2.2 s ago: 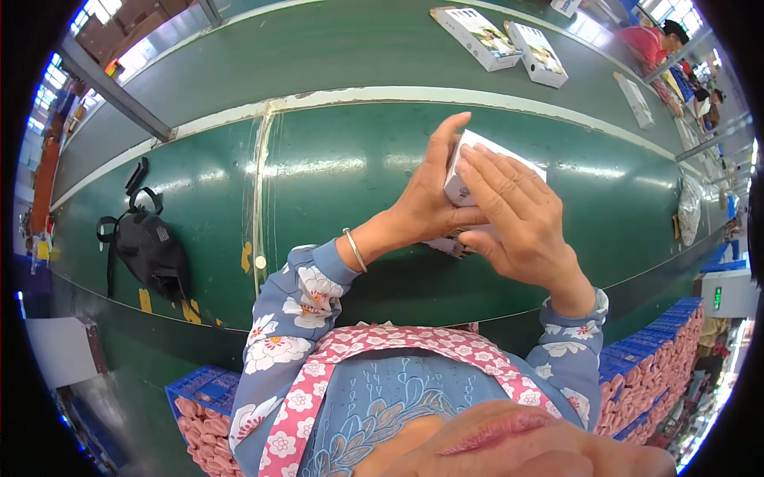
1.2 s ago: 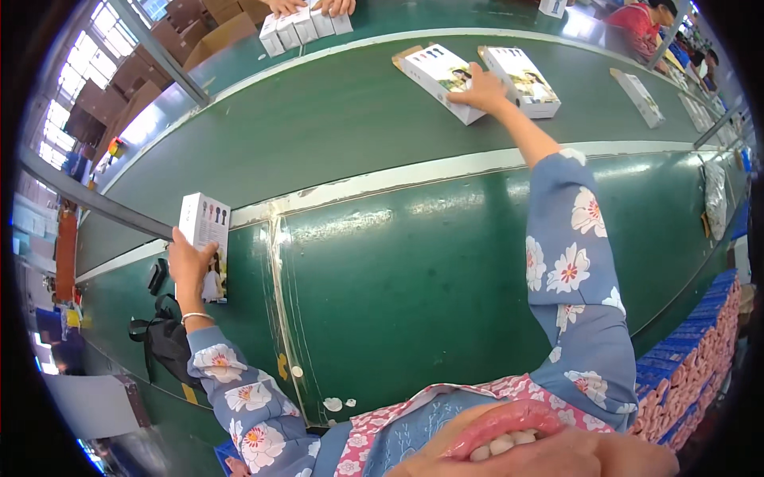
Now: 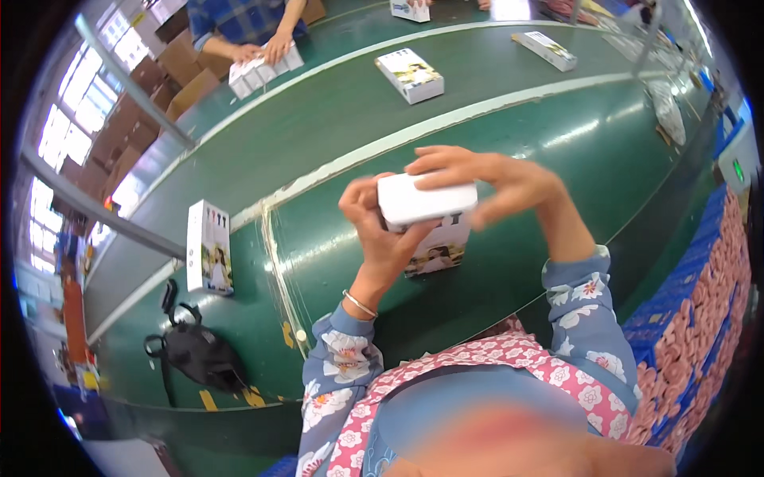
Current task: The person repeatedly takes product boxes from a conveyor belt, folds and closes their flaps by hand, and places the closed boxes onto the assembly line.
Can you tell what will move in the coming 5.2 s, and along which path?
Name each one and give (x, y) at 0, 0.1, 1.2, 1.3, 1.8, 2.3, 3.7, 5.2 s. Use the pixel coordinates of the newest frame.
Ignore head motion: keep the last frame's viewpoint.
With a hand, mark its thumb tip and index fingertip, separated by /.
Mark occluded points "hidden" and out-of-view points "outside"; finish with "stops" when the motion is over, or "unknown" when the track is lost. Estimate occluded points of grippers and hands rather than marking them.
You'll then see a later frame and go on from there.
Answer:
white printed product box: (210, 247) (210, 247) (210, 247) (210, 247) (194, 239) (201, 198) hidden hidden
white printed product box: (432, 223) (417, 220) (384, 213) (383, 204) (223, 236) (227, 200) hidden hidden
white printed product box: (409, 75) (409, 75) (409, 75) (409, 75) (409, 75) (348, 91) (513, 179) (521, 209)
left hand: (438, 217)/(385, 180) (440, 220)/(360, 163) (423, 228)/(385, 171) (399, 222)/(368, 178) (227, 241)/(195, 225) (227, 203)/(201, 190) (421, 164)/(391, 143) (392, 164)/(384, 142)
right hand: (465, 216)/(423, 177) (480, 243)/(426, 201) (413, 189)/(401, 139) (426, 158)/(420, 116) (389, 157)/(387, 129) (344, 110)/(370, 78) (452, 146)/(433, 123) (411, 204)/(409, 185)

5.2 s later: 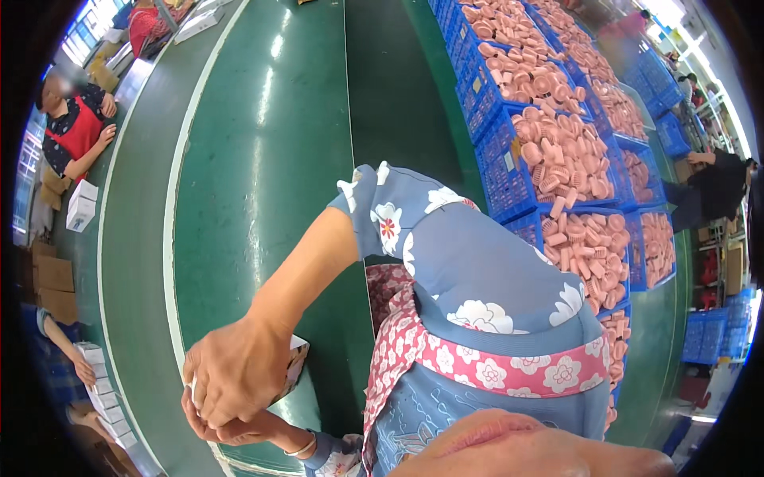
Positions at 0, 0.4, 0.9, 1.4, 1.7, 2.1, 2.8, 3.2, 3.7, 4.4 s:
white printed product box: (269, 372) (203, 391) (179, 438) (173, 461) (240, 467) (245, 450) (248, 446) (246, 453) (245, 445) (170, 410)
left hand: (205, 414)/(185, 396) (213, 372)/(177, 381) (208, 383)/(189, 393) (206, 381)/(186, 394) (210, 381)/(193, 392) (208, 374)/(191, 387) (212, 360)/(203, 376) (220, 358)/(207, 375) (203, 369)/(202, 376) (223, 390)/(199, 395)
right hand: (247, 414)/(228, 407) (226, 372)/(169, 347) (207, 347)/(186, 331) (180, 335)/(170, 328) (180, 334)/(165, 345) (177, 309)/(168, 331) (193, 313)/(185, 319) (209, 314)/(191, 320) (200, 338)/(177, 307) (197, 334)/(186, 321)

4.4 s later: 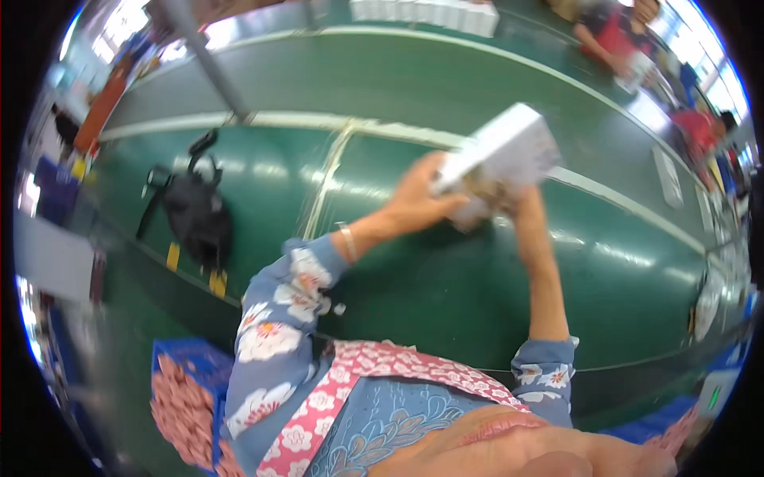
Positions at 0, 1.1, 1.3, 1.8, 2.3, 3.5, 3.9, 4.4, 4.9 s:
white printed product box: (499, 165) (458, 38) (458, 38) (458, 38) (458, 38) hidden hidden hidden hidden
white printed product box: (667, 176) (667, 176) (667, 176) (667, 176) (667, 176) (667, 176) (667, 176) (667, 176) (610, 134)
left hand: (463, 201)/(456, 162) (419, 112)/(407, 81) (482, 195)/(488, 178) (502, 209)/(499, 210) (501, 207)/(501, 208) (496, 204)/(497, 202) (494, 203)/(495, 201) (478, 196)/(479, 189) (473, 200)/(473, 195)
right hand: (519, 196)/(522, 177) (447, 239)/(454, 221) (452, 235)/(458, 216) (462, 236)/(464, 217) (459, 237)/(460, 217) (457, 237)/(459, 217) (456, 239)/(458, 218) (582, 175)/(584, 178) (602, 147)/(631, 159)

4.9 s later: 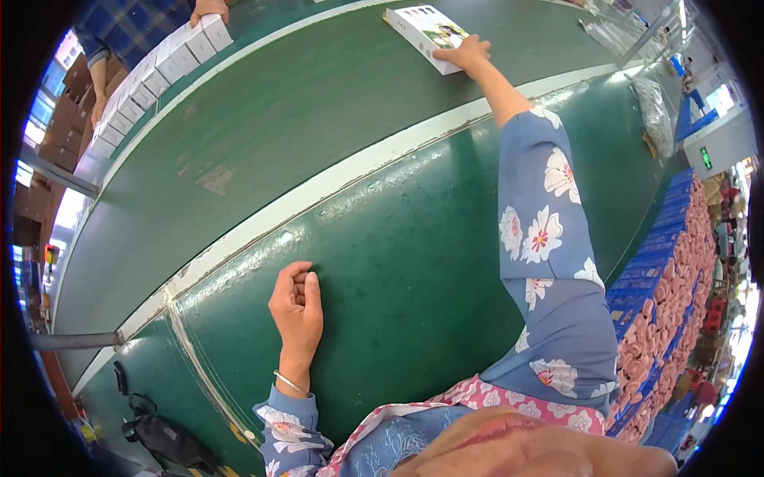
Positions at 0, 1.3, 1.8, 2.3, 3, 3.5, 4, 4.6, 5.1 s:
white printed product box: (430, 37) hidden hidden outside outside hidden (188, 359) (155, 290) hidden
left hand: (313, 274)/(311, 267) (332, 411)/(300, 397) (354, 408)/(268, 397) (313, 456)/(296, 391) (337, 447)/(278, 367) (350, 372)/(318, 330) (192, 302)/(155, 296) (151, 315)/(138, 309) (130, 335)/(107, 336)
right hand: (432, 55)/(477, 39) (358, 412)/(321, 387) (355, 446)/(313, 432) (355, 453)/(322, 453) (355, 453)/(328, 432) (373, 313)/(397, 243) (395, 283)/(396, 259) (353, 280)/(352, 256) (350, 281)/(351, 262)

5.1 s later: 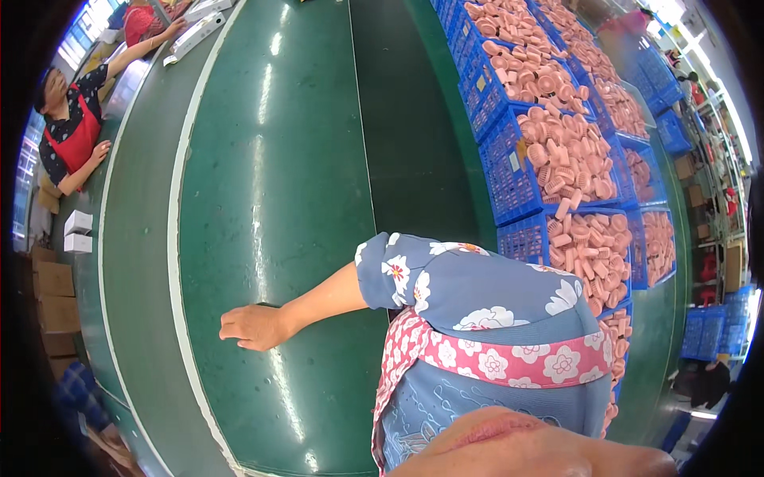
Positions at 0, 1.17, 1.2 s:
left hand: outside (235, 325)/(226, 318) (238, 324)/(229, 318)
right hand: (242, 347)/(227, 341) (233, 319)/(224, 315) (234, 318)/(224, 314)

